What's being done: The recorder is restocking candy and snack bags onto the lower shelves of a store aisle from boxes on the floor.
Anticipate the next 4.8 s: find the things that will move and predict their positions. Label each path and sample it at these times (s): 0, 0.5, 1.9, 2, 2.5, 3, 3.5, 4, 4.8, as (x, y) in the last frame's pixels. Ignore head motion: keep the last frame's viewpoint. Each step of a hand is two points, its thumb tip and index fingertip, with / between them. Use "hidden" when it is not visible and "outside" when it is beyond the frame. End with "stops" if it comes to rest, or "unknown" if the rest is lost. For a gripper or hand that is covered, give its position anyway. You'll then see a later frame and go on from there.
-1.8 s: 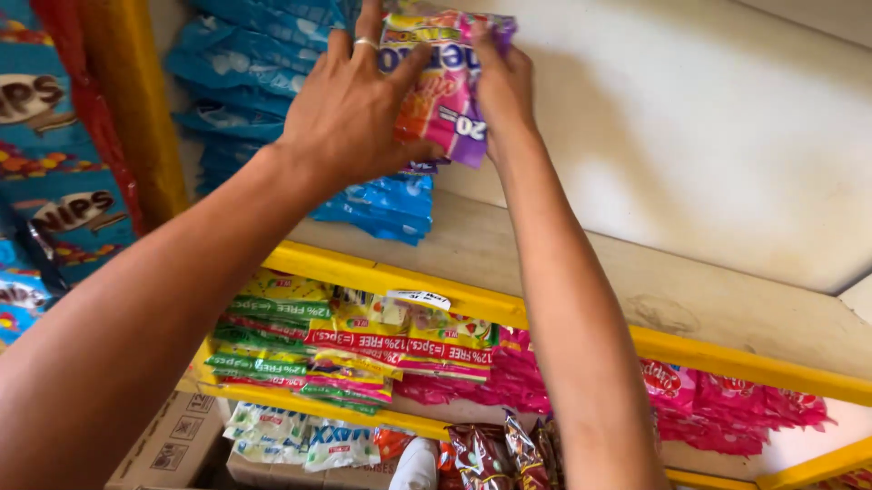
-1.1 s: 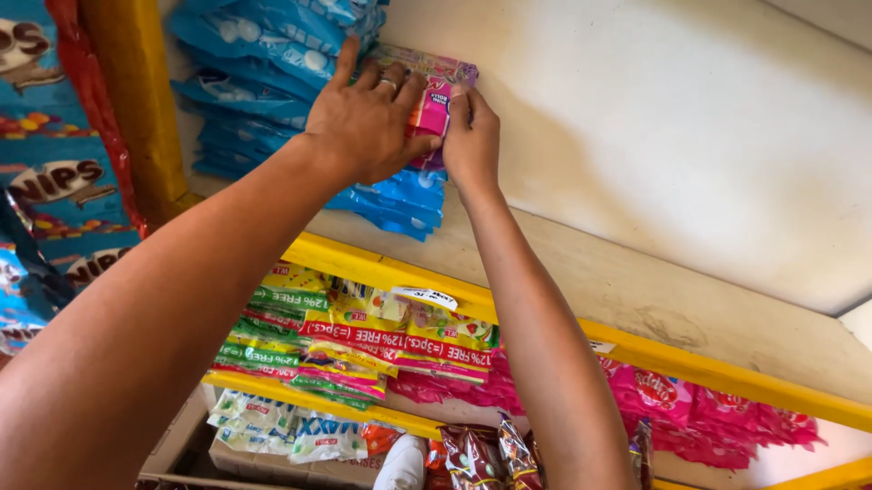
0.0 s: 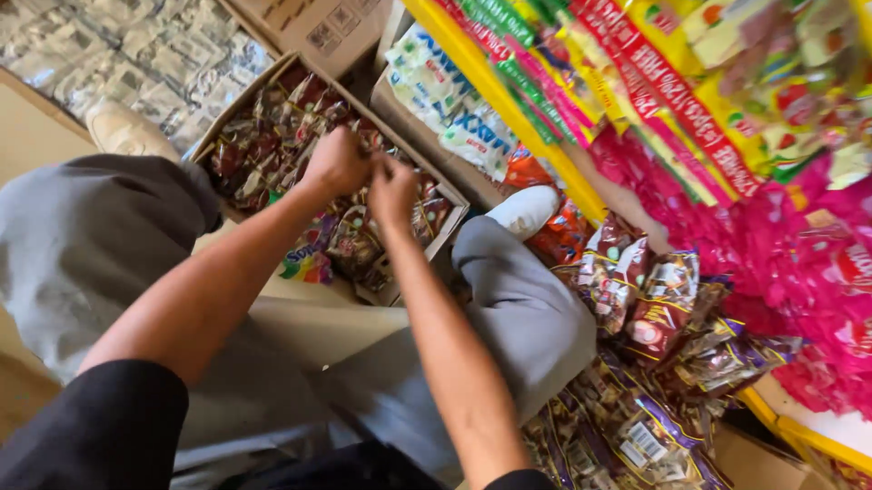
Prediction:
rainbow Mentos candy bag: (308, 250) (289, 210) (250, 62) (251, 65) (244, 61) (260, 77) (245, 96) (263, 94) (235, 78)
left hand: (376, 156)/(365, 155) (296, 235)/(276, 233) (322, 142)/(335, 129) (319, 144)/(330, 130) (303, 130)/(323, 118) (316, 155)/(330, 138) (315, 146)/(330, 149) (327, 184)/(340, 147) (313, 155)/(322, 128)
right hand: (377, 157)/(375, 148) (292, 265)/(288, 248) (328, 178)/(340, 126) (331, 171)/(344, 129) (350, 152)/(361, 122) (362, 153)/(375, 123) (361, 150)/(371, 119) (389, 132)/(390, 115) (314, 187)/(328, 144)

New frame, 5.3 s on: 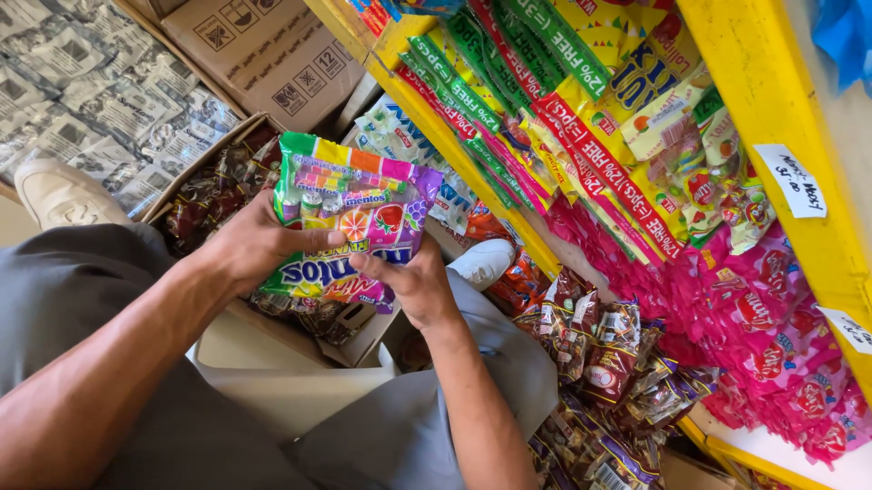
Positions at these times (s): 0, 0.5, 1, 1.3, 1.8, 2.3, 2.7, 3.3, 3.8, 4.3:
rainbow Mentos candy bag: (352, 225) (361, 235) (367, 245) (369, 232) (379, 215) (365, 217) (365, 233) (364, 220) (368, 232) (362, 248)
left hand: (341, 238)/(350, 214) (349, 239)/(356, 233) (351, 247)/(356, 238) (350, 245)/(353, 240) (351, 265)/(362, 227) (342, 277)/(357, 235) (339, 286)/(356, 247) (341, 262)/(350, 233) (340, 250)/(346, 237) (340, 227)/(353, 238)
right hand: (356, 255)/(361, 219) (395, 228)/(395, 206) (394, 224)/(400, 203) (417, 213)/(415, 195) (383, 251)/(394, 203) (379, 268)/(377, 226) (373, 274)/(377, 232) (376, 270)/(380, 231) (369, 278)/(375, 227) (395, 244)/(404, 206)

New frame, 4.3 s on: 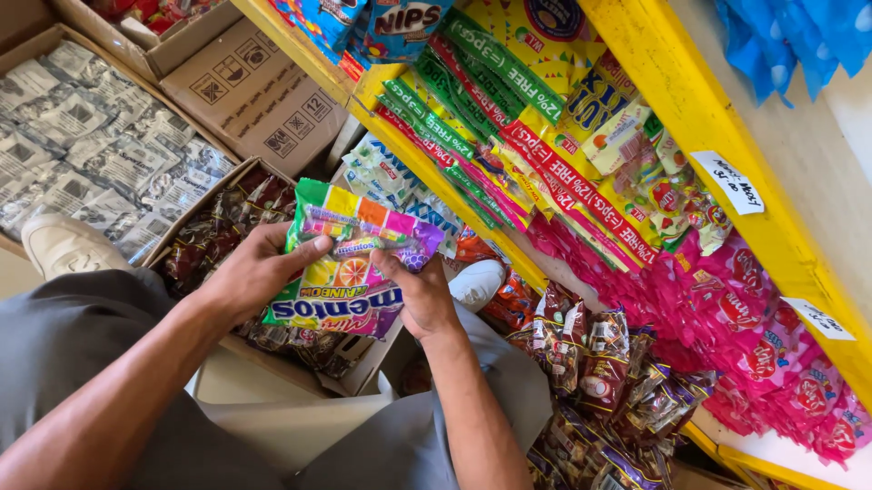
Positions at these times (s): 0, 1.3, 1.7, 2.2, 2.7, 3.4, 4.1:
rainbow Mentos candy bag: (350, 261) (394, 251) (542, 199) outside outside outside outside
left hand: (328, 243)/(342, 253) (335, 256)/(343, 236) (447, 179)/(458, 165) outside outside outside (623, 182)/(649, 139)
right hand: (380, 254)/(387, 220) (402, 253)/(402, 228) (537, 252)/(538, 220) outside outside outside (801, 121)/(835, 100)

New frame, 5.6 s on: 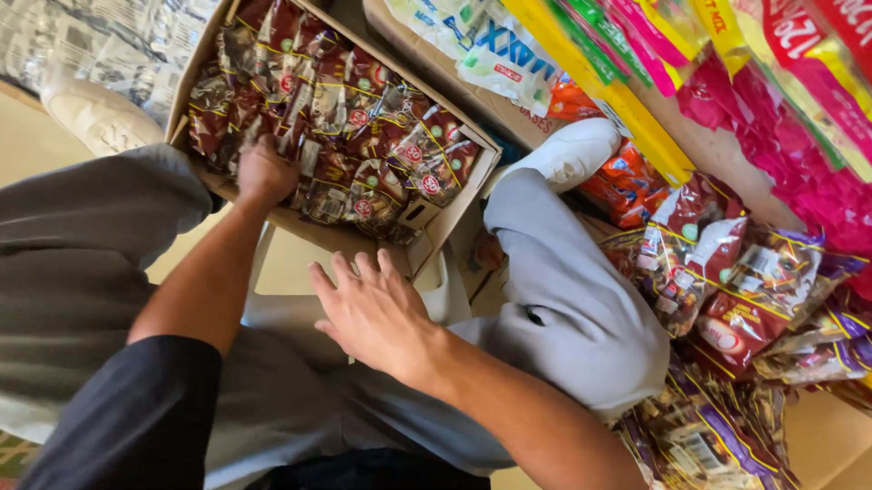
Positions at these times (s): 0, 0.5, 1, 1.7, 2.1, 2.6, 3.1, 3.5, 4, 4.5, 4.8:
maroon Champi chocolate candy bag: (287, 136) (303, 131) (310, 170) (305, 157) (312, 159) (280, 142) (269, 157) (259, 129) (246, 152) (256, 140) (263, 123)
left hand: (295, 164)/(270, 143) (306, 163)/(299, 151) (355, 188)/(349, 195) (306, 183)/(309, 185) (292, 152)/(295, 149) (226, 144)/(219, 100) (258, 169)/(240, 106) (285, 200)/(269, 101) (203, 127)/(203, 88) (174, 107)/(196, 101) (243, 164)/(239, 153)
right hand: (321, 328)/(316, 265) (326, 327)/(319, 267) (328, 338)/(319, 274) (329, 337)/(346, 303) (309, 270)/(353, 203) (317, 212)/(330, 133) (302, 208)/(310, 147) (270, 250)/(286, 164) (312, 181)/(323, 149) (303, 181)/(329, 138) (252, 248)/(330, 102)

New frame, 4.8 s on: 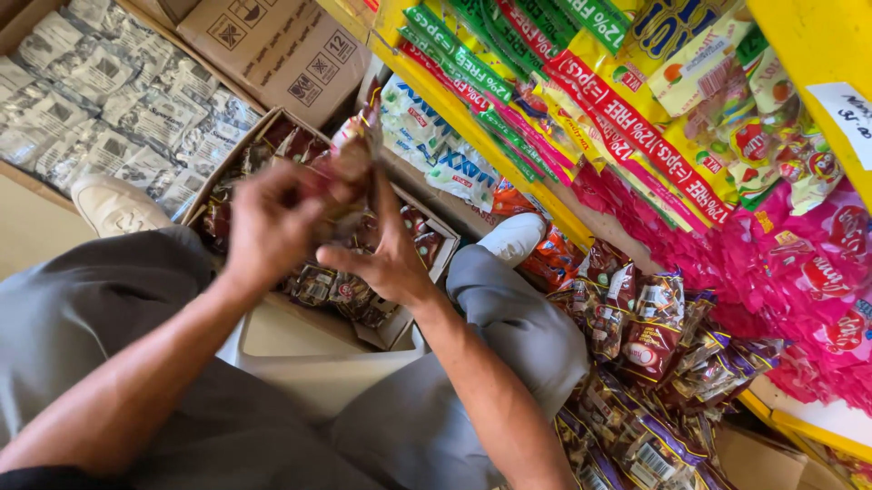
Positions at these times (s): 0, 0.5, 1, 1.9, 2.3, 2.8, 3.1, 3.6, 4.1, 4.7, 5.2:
maroon Champi chocolate candy bag: (346, 166) (355, 211) (332, 265) (335, 281) (342, 222) (348, 229) (362, 215) (393, 214) outside outside outside
left hand: (329, 191)/(326, 185) (324, 201)/(309, 163) (335, 260)/(330, 238) (342, 248)/(319, 240) (313, 196)/(321, 187) (327, 199)/(331, 189) (329, 200)/(336, 188) (346, 186)/(357, 181) outside outside outside
right hand: (332, 242)/(384, 157) (370, 225)/(373, 179) (379, 271)/(362, 214) (358, 284)/(340, 256) (384, 229)/(372, 199) (387, 221)/(387, 182) (399, 214)/(390, 184) (419, 244)/(425, 213) outside outside outside

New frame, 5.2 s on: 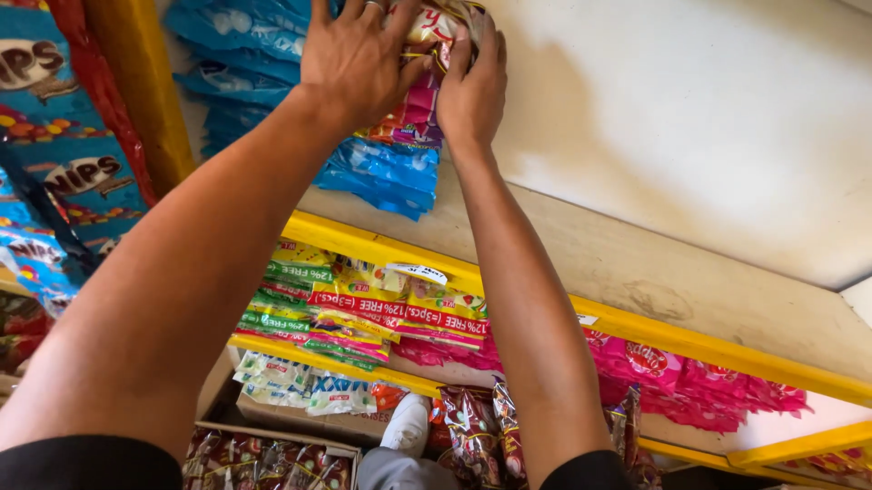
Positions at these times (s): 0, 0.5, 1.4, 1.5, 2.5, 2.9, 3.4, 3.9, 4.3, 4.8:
maroon Champi chocolate candy bag: hidden hidden hidden hidden (236, 464) (246, 420) (248, 392) (240, 412) (268, 395) (243, 400)
left hand: (423, 57)/outside (394, 96)/(406, 31) (234, 389)/(226, 379) (236, 422)/(223, 421) (230, 472)/(231, 470) (212, 419)/(213, 420) (224, 386)/(215, 373) (238, 422)/(234, 398) (248, 414)/(212, 388) (246, 429)/(241, 422)
right hand: (461, 35)/(479, 15) (434, 64)/(461, 19) (287, 469)/(281, 432) outside/(296, 478) (302, 465)/(315, 443) (291, 437)/(314, 414) (280, 402)/(268, 398) (267, 409)/(264, 380) (286, 394)/(282, 375) (237, 454)/(251, 379)

